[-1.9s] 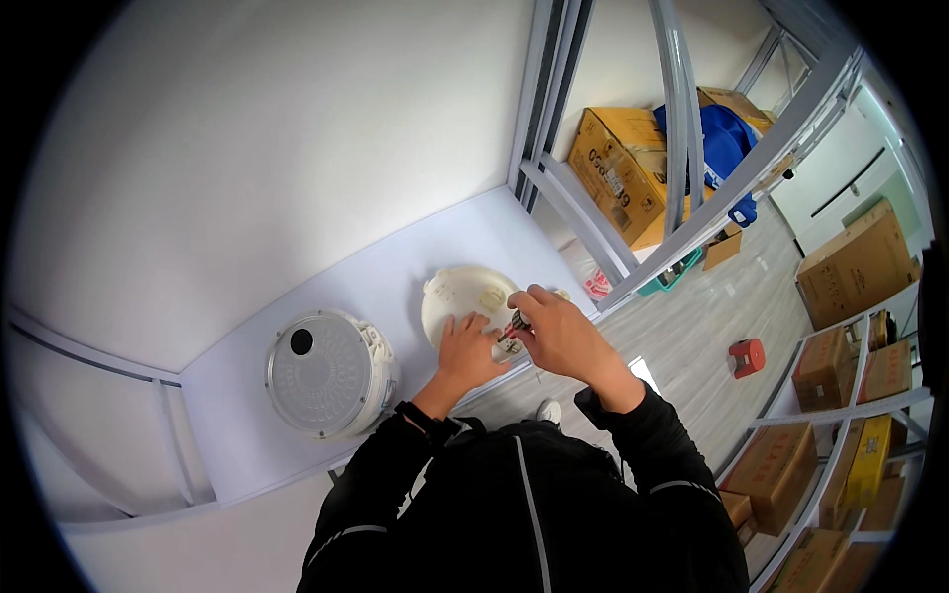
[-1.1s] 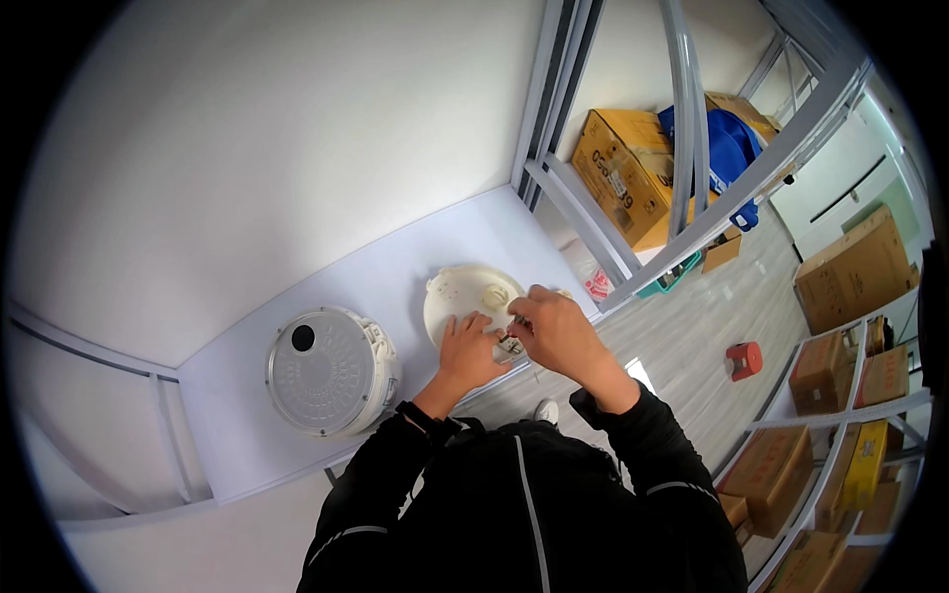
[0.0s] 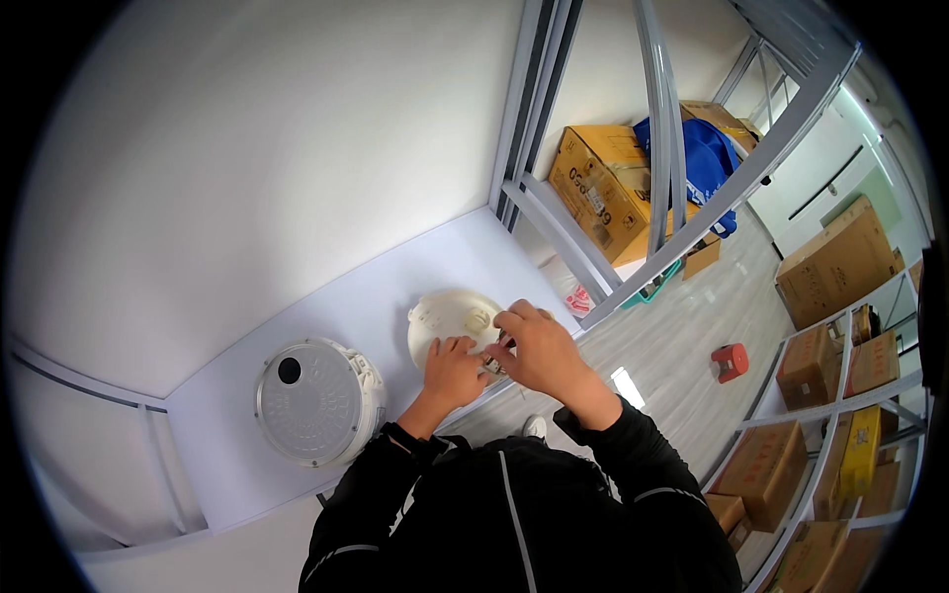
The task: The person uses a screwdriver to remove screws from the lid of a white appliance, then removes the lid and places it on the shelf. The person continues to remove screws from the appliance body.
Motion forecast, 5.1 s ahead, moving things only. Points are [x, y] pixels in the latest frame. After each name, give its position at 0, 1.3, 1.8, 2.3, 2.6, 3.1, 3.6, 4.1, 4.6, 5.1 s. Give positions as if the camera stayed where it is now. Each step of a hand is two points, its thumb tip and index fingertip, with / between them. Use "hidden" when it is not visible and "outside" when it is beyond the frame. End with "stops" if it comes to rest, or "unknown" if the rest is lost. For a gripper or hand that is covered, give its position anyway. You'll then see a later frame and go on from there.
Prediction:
red, black and white screwdriver: [504, 341] [501, 345] [501, 342] [500, 336] [507, 333] [559, 309] [613, 314] [602, 315] [585, 305] [578, 313]
left hand: [483, 375]/[485, 359] [485, 374]/[484, 361] [481, 368]/[479, 357] [480, 363]/[474, 353] [475, 361]/[470, 351] [488, 355]/[483, 353] [518, 347]/[515, 344] [515, 345]/[512, 336] [496, 385]/[480, 347] [463, 383]/[461, 354]
right hand: [509, 345]/[500, 320] [498, 356]/[488, 321] [486, 359]/[488, 313] [494, 348]/[491, 301] [496, 338]/[499, 296] [559, 304]/[572, 270] [611, 307]/[613, 283] [595, 320]/[590, 296] [580, 311]/[570, 285] [569, 316]/[556, 288]

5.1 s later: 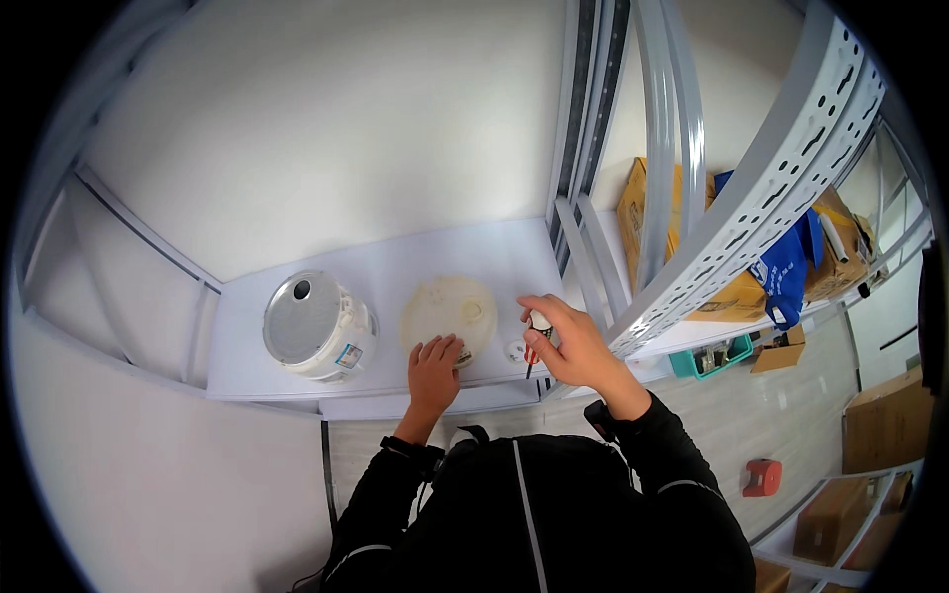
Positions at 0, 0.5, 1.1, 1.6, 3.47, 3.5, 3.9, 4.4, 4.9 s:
red, black and white screwdriver: [537, 334] [551, 358] [508, 365] hidden hidden hidden hidden hidden hidden
round white plastic lid: [448, 320] [446, 304] [404, 347] [389, 448] [365, 467] [371, 461] [418, 388] [425, 337] [435, 322]
curved white plastic handle: hidden hidden hidden hidden [446, 428] [451, 422] [504, 361] [498, 317] [489, 306]
left hand: [451, 368]/[458, 341] [447, 342]/[441, 322] [412, 409]/[403, 386] [382, 493]/[379, 477] [373, 499]/[386, 492] [380, 495]/[394, 489] [422, 424]/[434, 419] [431, 377]/[443, 372] [439, 366]/[448, 367]
right hand: [529, 333]/[521, 301] [542, 364]/[527, 333] [473, 346]/[477, 320] [411, 416]/[404, 380] [452, 453]/[460, 438] [457, 450]/[464, 435] [493, 403]/[492, 384] [475, 364]/[488, 344] [480, 357]/[487, 332]

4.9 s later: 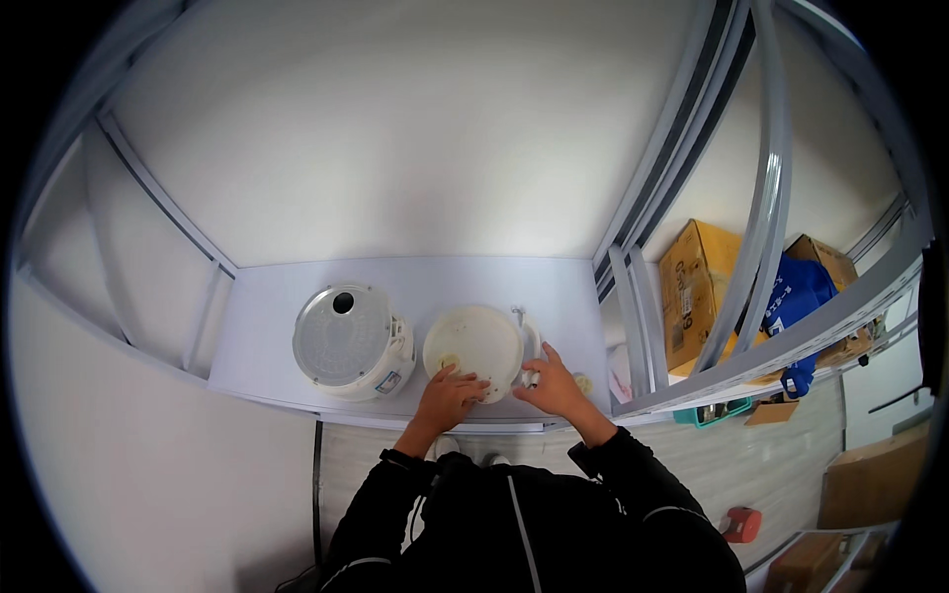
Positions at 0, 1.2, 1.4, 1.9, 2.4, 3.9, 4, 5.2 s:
red, black and white screwdriver: hidden [555, 358] [561, 351] [536, 349] [447, 366] [350, 373] [346, 367] [319, 370]
left hand: [471, 396]/[480, 398] [487, 396]/[496, 382] [493, 395]/[501, 379] [442, 379]/[445, 369] [366, 380]/[364, 372] [371, 379]/[363, 382] [372, 380]/[364, 381] [364, 391]/[357, 388]
right hand: [515, 393]/[524, 369] [543, 366]/[542, 327] [552, 359]/[547, 318] [525, 352]/[535, 314] [443, 370]/[444, 330] [354, 377]/[345, 336] [351, 379]/[345, 330] [327, 373]/[308, 338]

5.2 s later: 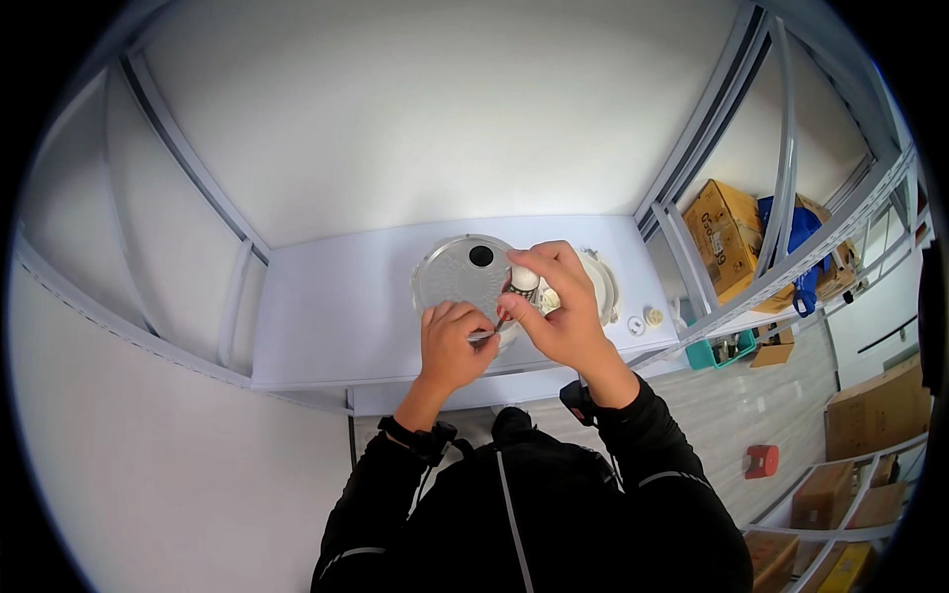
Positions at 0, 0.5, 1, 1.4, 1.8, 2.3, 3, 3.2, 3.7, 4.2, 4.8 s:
right hand: [518, 296]/[510, 254] [509, 302]/[508, 254] [511, 301]/[509, 252] [507, 303]/[511, 255] [520, 299]/[513, 260] [516, 303]/[517, 245] [515, 295]/[510, 240] [510, 300]/[507, 240] [510, 297]/[514, 241] [506, 313]/[499, 261] [510, 293]/[507, 237]

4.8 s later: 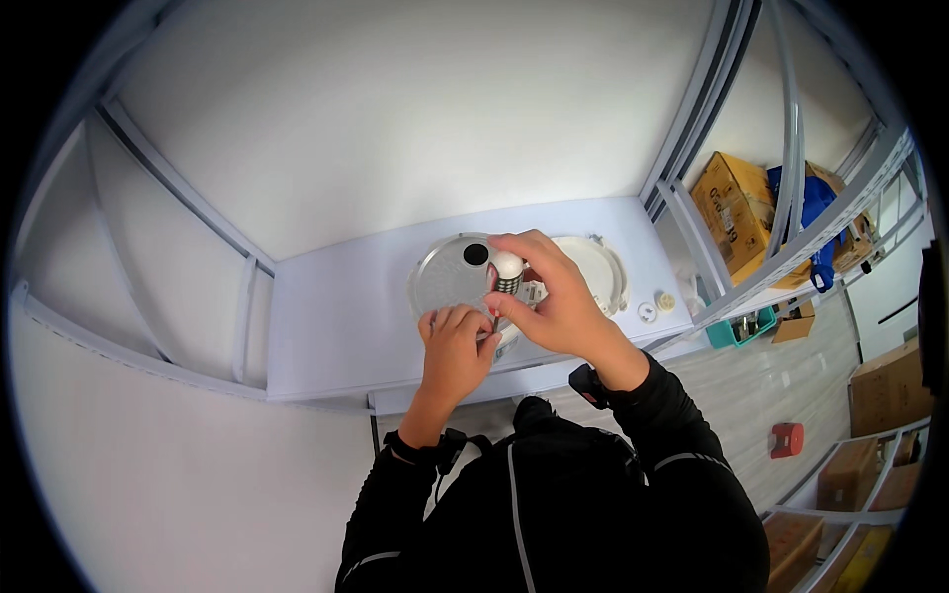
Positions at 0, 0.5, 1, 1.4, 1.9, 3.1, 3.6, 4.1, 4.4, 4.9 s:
red, black and white screwdriver: [504, 282] [497, 298] [497, 293] [490, 295] [510, 276] [514, 294] [504, 306] [507, 309] [502, 318] [487, 308]
right hand: [499, 295]/[489, 239] [507, 307]/[474, 262] [491, 308]/[481, 243] [489, 313]/[473, 256] [505, 291]/[500, 235] [509, 306]/[507, 251] [501, 322]/[498, 268] [502, 326]/[502, 273] [493, 340]/[492, 287] [488, 324]/[478, 275]

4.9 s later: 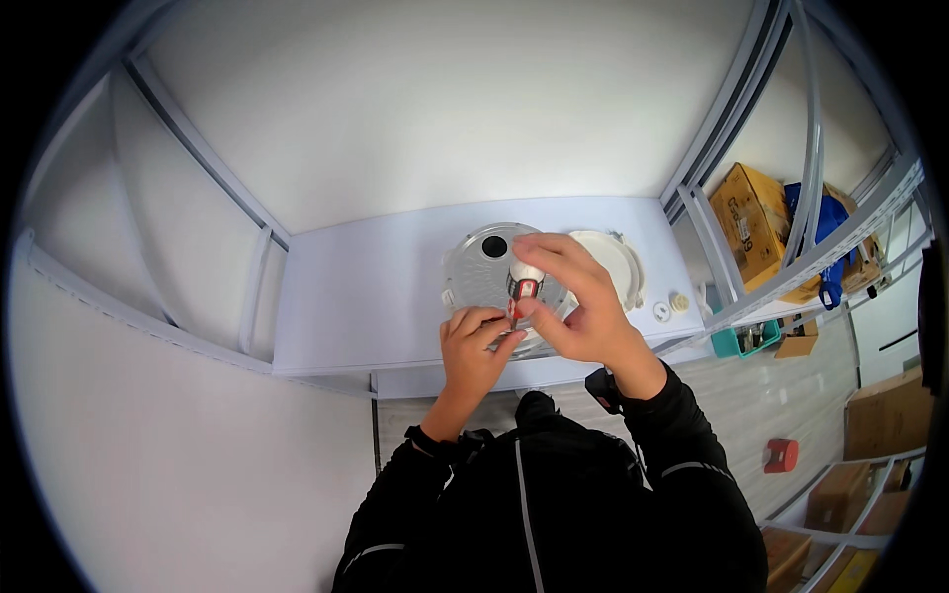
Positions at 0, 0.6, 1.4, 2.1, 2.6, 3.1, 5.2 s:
red, black and white screwdriver: [523, 286] [526, 286] [529, 297] [529, 294] [530, 302] [533, 293] [544, 284]
right hand: [522, 302]/[519, 251] [521, 302]/[521, 256] [525, 306]/[515, 267] [529, 309]/[516, 267] [531, 308]/[518, 268] [534, 299]/[523, 253] [538, 293]/[540, 247]

